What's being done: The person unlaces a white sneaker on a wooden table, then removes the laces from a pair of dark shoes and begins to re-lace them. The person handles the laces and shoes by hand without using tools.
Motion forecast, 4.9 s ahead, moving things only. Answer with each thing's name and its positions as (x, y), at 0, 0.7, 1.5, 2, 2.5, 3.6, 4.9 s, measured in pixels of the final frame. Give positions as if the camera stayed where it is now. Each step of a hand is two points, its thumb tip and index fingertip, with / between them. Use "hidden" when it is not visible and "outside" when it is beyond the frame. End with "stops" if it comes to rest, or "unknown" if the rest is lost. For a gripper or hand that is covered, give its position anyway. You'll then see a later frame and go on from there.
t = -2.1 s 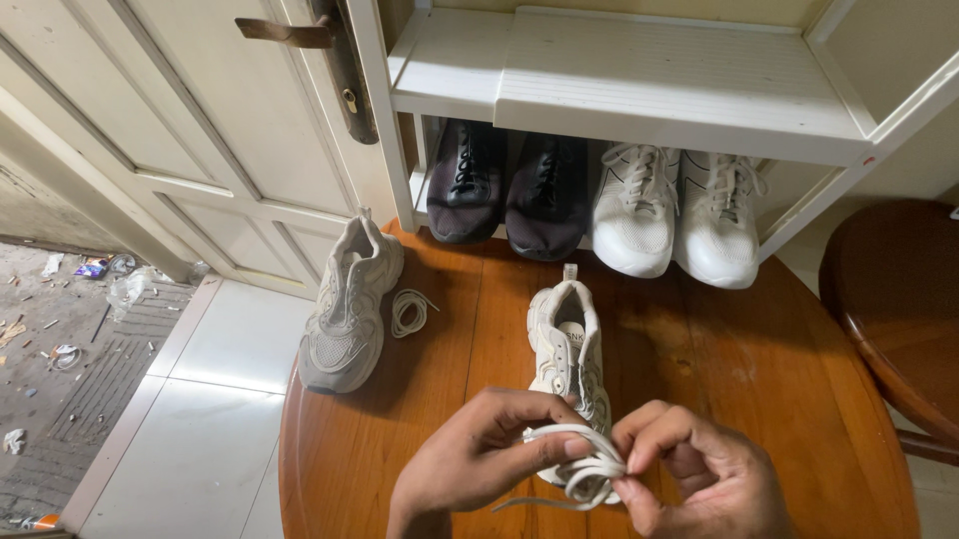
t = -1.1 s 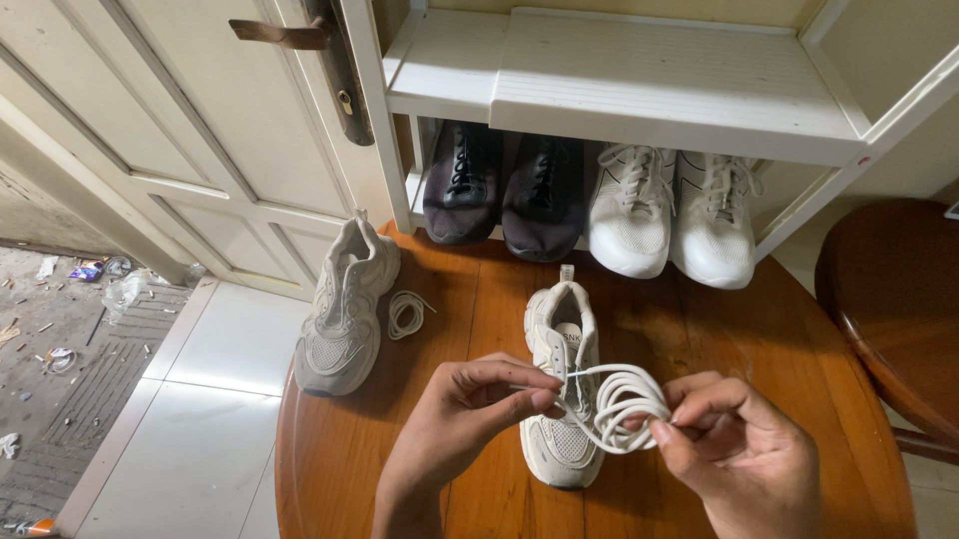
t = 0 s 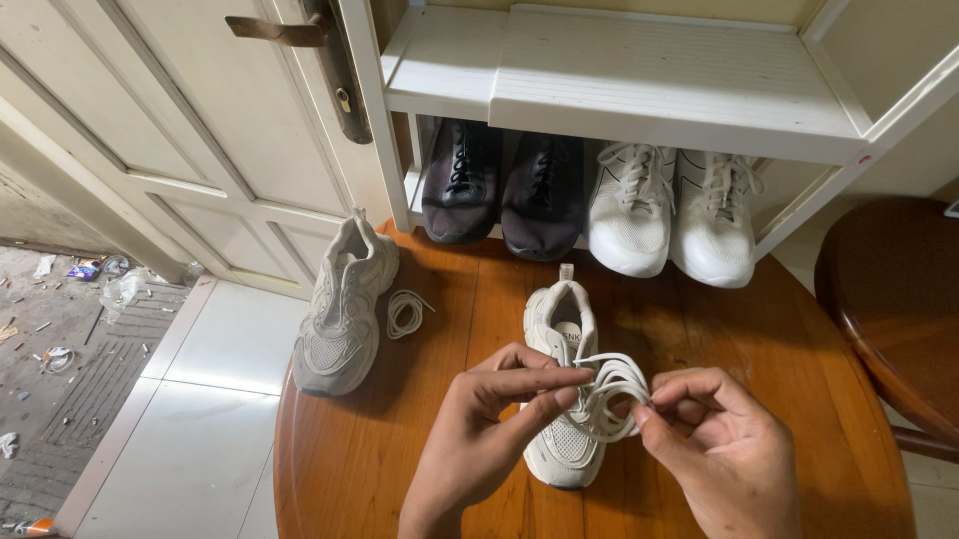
coiled white shoelace: (611, 397) (597, 401) (600, 379) (621, 362) (624, 365) (640, 373) (640, 373)
unlaced off-white sneaker: (562, 374) (562, 374) (562, 374) (562, 374) (562, 374) (578, 382) (444, 353)
left hand: (570, 400)/(585, 378) (605, 418)/(589, 350) (598, 366)/(587, 357) (579, 358)/(555, 319) (570, 355)/(540, 320) (562, 440)/(532, 391) (430, 405)/(418, 370)
right hand: (643, 416)/(656, 400) (622, 435)/(636, 424) (610, 405)/(619, 368) (636, 369)/(641, 351) (630, 369)/(633, 357) (576, 422)/(606, 389) (450, 403)/(496, 364)

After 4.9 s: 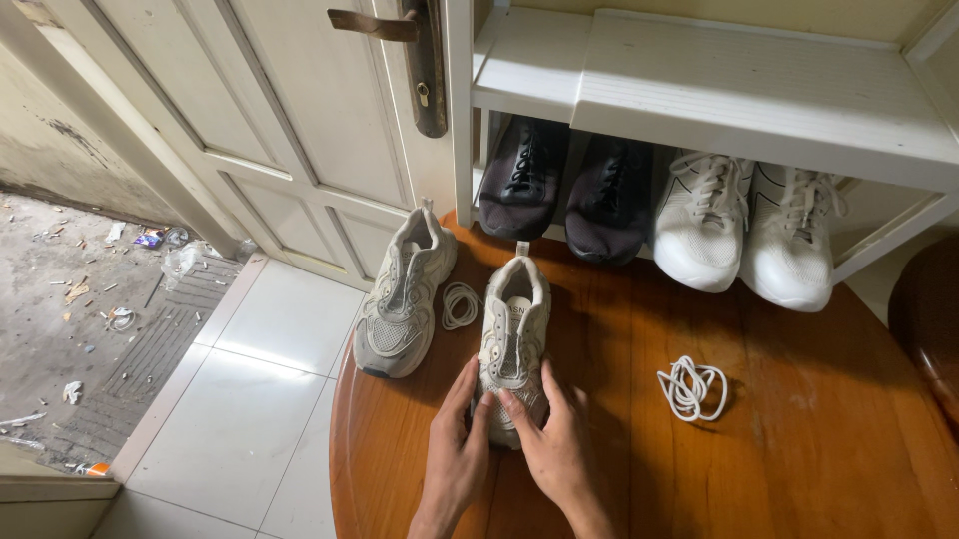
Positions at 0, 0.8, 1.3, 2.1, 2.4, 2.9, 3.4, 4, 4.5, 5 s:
coiled white shoelace: (692, 389) (692, 389) (689, 390) (587, 366) (586, 357) (585, 367) stops
left hand: (487, 395)/(475, 360) (549, 407)/(550, 364) (658, 410)/(660, 374) (600, 385)/(575, 354) (603, 388)/(572, 350) (538, 408)/(481, 342) (521, 410)/(471, 352) (530, 402)/(477, 338) (485, 254)/(467, 238) (501, 202)/(505, 203)
right hand: (505, 396)/(549, 363) (608, 384)/(627, 359) (682, 392)/(714, 366) (592, 369)/(588, 341) (584, 364)/(591, 335) (539, 375)/(556, 350) (513, 385)/(548, 357) (536, 370)/(557, 343) (552, 268)/(560, 254) (529, 223)/(549, 213)

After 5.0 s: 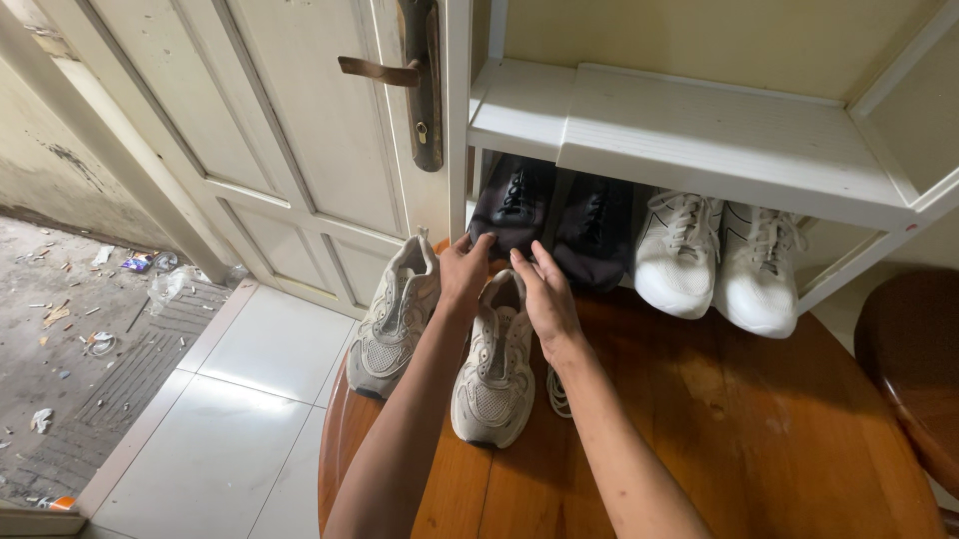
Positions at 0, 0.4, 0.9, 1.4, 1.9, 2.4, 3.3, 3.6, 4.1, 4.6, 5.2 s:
dark shoe: (511, 207) (513, 227) (516, 317) (612, 444) (650, 451) (644, 449) (636, 466) stops
dark shoe: (593, 229) (593, 229) (593, 229) (593, 229) (593, 229) (593, 229) (593, 229) (593, 229) (604, 254) (666, 358) (789, 478)
left hand: (490, 231)/(494, 233) (481, 264)/(484, 254) (477, 410)/(449, 372) (547, 477)/(543, 425) (616, 489)/(594, 428) (618, 462)/(589, 416) (575, 305)/(570, 303) (566, 265)/(552, 264) (572, 312)/(556, 295) (613, 421)/(569, 370) (752, 527)/(731, 456)
right hand: (516, 251)/(535, 243) (535, 267)/(528, 253) (527, 340)/(521, 316) (620, 485)/(622, 454) (648, 487)/(655, 473) (657, 472)/(683, 440) (681, 354)/(667, 336) (618, 280)/(602, 283) (628, 282)/(613, 277) (694, 415)/(676, 378) outside/(821, 512)

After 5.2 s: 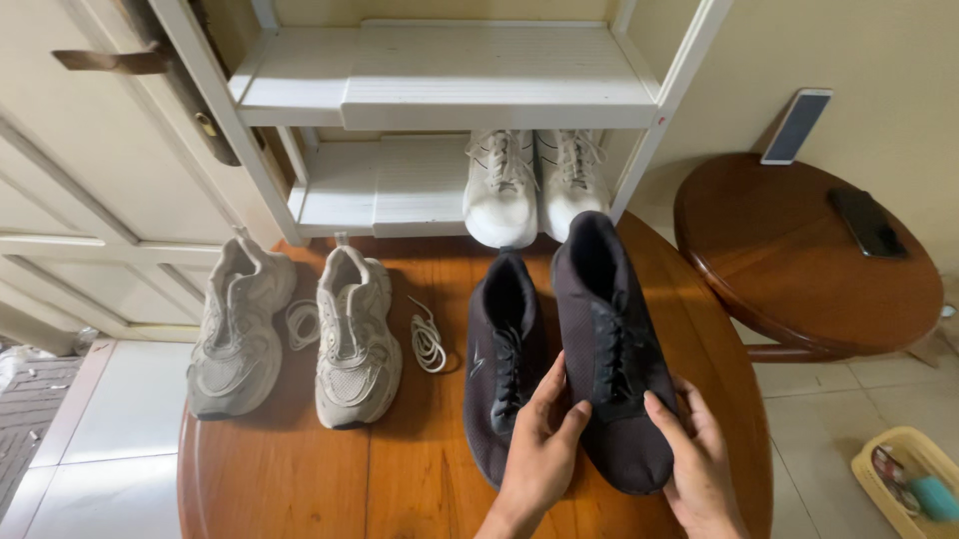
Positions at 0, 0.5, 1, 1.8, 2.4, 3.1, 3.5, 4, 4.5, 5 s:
dark shoe: (503, 367) (503, 367) (503, 367) (516, 361) (515, 342) (510, 334) (512, 336) (506, 339) (513, 345) (514, 344)
dark shoe: (611, 353) (642, 359) (643, 353) (624, 308) stops
black shoelace: (506, 374) (506, 374) (506, 374) (506, 374) (506, 374) (504, 309) (502, 310) (491, 319) (497, 320) (500, 330)
left hand: (586, 403)/(567, 351) (611, 401)/(598, 358) (618, 391)/(606, 347) (513, 388)/(479, 337) (524, 352)/(487, 313) (501, 340)/(491, 330) (476, 349)/(482, 326) (437, 347)/(444, 342) (451, 344)/(466, 343) (480, 361)/(466, 322)
right hand: (656, 398)/(650, 374) (673, 409)/(670, 386) (672, 392)/(678, 377) (545, 358)/(554, 322) (556, 328)/(554, 302) (527, 344)/(532, 314) (522, 346)/(531, 315) (521, 346)/(532, 316) (502, 372)/(549, 308) (507, 379)/(551, 302)

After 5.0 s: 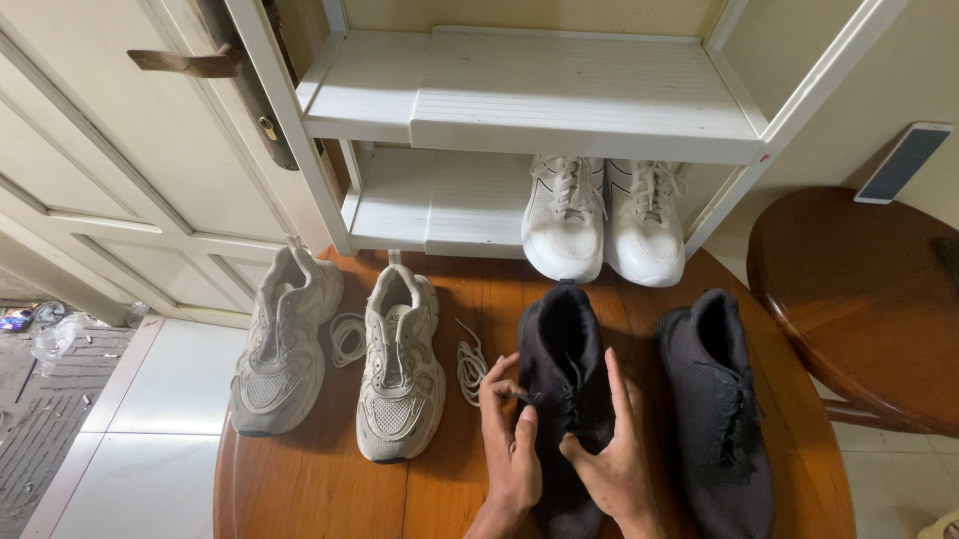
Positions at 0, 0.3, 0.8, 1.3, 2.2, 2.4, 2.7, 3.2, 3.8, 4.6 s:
dark shoe: (568, 401) (569, 411) (569, 411) (569, 411) (569, 411) (569, 411) (569, 406) (588, 373) (591, 374) (584, 369)
laced white sneaker: (563, 219) (563, 219) (576, 216) (476, 207) (454, 214) stops
laced white sneaker: (646, 222) (646, 222) (658, 220) (564, 205) (535, 217) stops
black shoelace: (569, 404) (569, 404) (569, 404) (569, 404) (569, 404) (569, 404) (569, 404) (569, 404) (569, 404) (590, 348)
left hand: (528, 415)/(514, 368) (532, 379)/(523, 352) (566, 240)/(570, 250) (470, 235)/(472, 235) (496, 288)/(481, 288) (522, 355)/(507, 326) (548, 385)/(521, 342) (569, 350)/(549, 312) (573, 382)/(562, 358) (555, 373)/(562, 346)
right hand: (556, 436)/(611, 355) (607, 392)/(644, 346) (665, 245)/(685, 234) (563, 228)/(583, 209) (578, 265)/(601, 248) (631, 306)/(627, 286) (606, 367)/(599, 338) (628, 339)/(626, 312) (624, 371)/(632, 337) (593, 369)/(610, 358)

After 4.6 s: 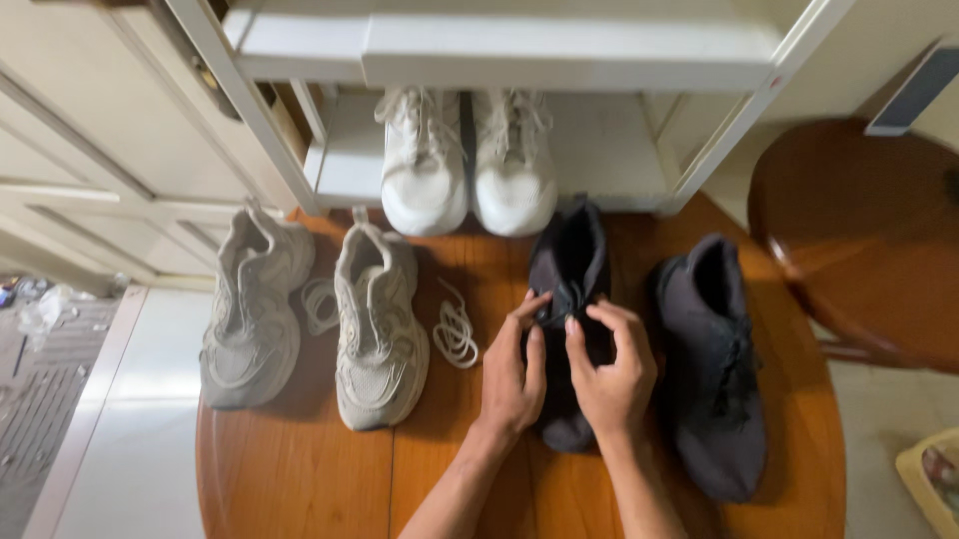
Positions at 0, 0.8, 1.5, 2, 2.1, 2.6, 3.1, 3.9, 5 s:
black shoelace: (566, 307) (553, 311) (562, 327) (563, 332) (563, 332) (569, 322) (572, 326) (577, 329) (565, 332)
left hand: (533, 332)/(541, 304) (479, 314)/(498, 318) (501, 326)/(501, 327) (515, 312)/(509, 295) (545, 312)/(543, 292) (561, 330)/(558, 309) (557, 332)/(563, 310) (564, 346)/(581, 315) (523, 315)/(531, 328)
right hand: (573, 326)/(591, 314) (567, 328)/(577, 301) (605, 338)/(617, 340) (624, 351)/(620, 313) (604, 335)/(599, 309) (578, 326)/(584, 313) (571, 335)/(586, 327) (575, 339)/(586, 351) (660, 358)/(612, 358)

